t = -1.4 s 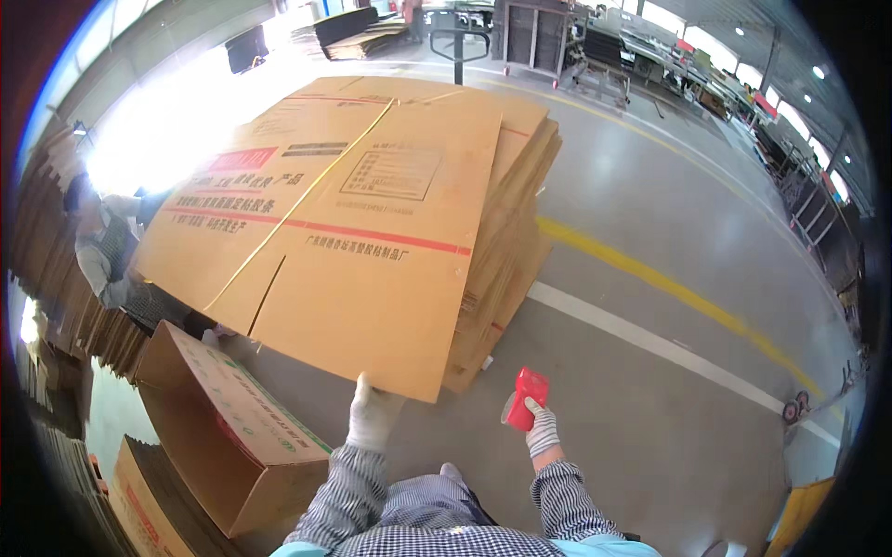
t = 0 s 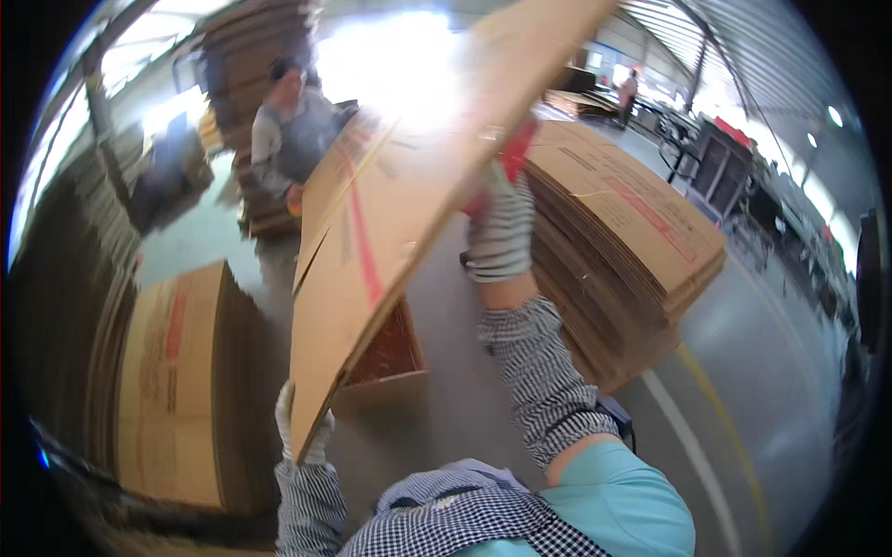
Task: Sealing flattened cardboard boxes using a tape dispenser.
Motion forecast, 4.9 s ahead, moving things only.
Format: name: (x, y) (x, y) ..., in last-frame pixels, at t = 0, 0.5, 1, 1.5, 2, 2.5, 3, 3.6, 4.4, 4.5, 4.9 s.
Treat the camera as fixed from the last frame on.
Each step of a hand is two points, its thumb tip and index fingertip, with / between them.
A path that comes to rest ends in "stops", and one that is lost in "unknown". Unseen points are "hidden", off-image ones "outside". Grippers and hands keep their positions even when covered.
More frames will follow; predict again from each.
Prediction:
flattened cardboard boxes with red stripe: (390, 209) (227, 170) (395, 326) (413, 344) (410, 365) stops
red tape dispenser: (513, 150) (305, 164) (457, 287) (557, 422) (526, 445) (488, 461) (428, 460) (441, 453) (519, 429) (526, 429) (562, 430)
left hand: (294, 387)/(315, 375) (288, 302)/(300, 281) (438, 429)/(444, 431) (420, 418)/(428, 418) (441, 447)/(492, 425) (424, 480)/(466, 438) (395, 448)/(400, 443) (345, 456)/(316, 467) (328, 455)/(331, 459) (326, 459)/(335, 463) (375, 437)/(351, 445)
right hand: (482, 186)/(483, 164) (320, 172)/(329, 153) (478, 310)/(462, 275) (568, 430)/(556, 419) (551, 463)/(532, 440) (515, 475)/(494, 460) (440, 468)/(446, 454) (442, 460)/(454, 446) (523, 443)/(525, 437) (530, 438)/(535, 428) (563, 444)/(575, 421)

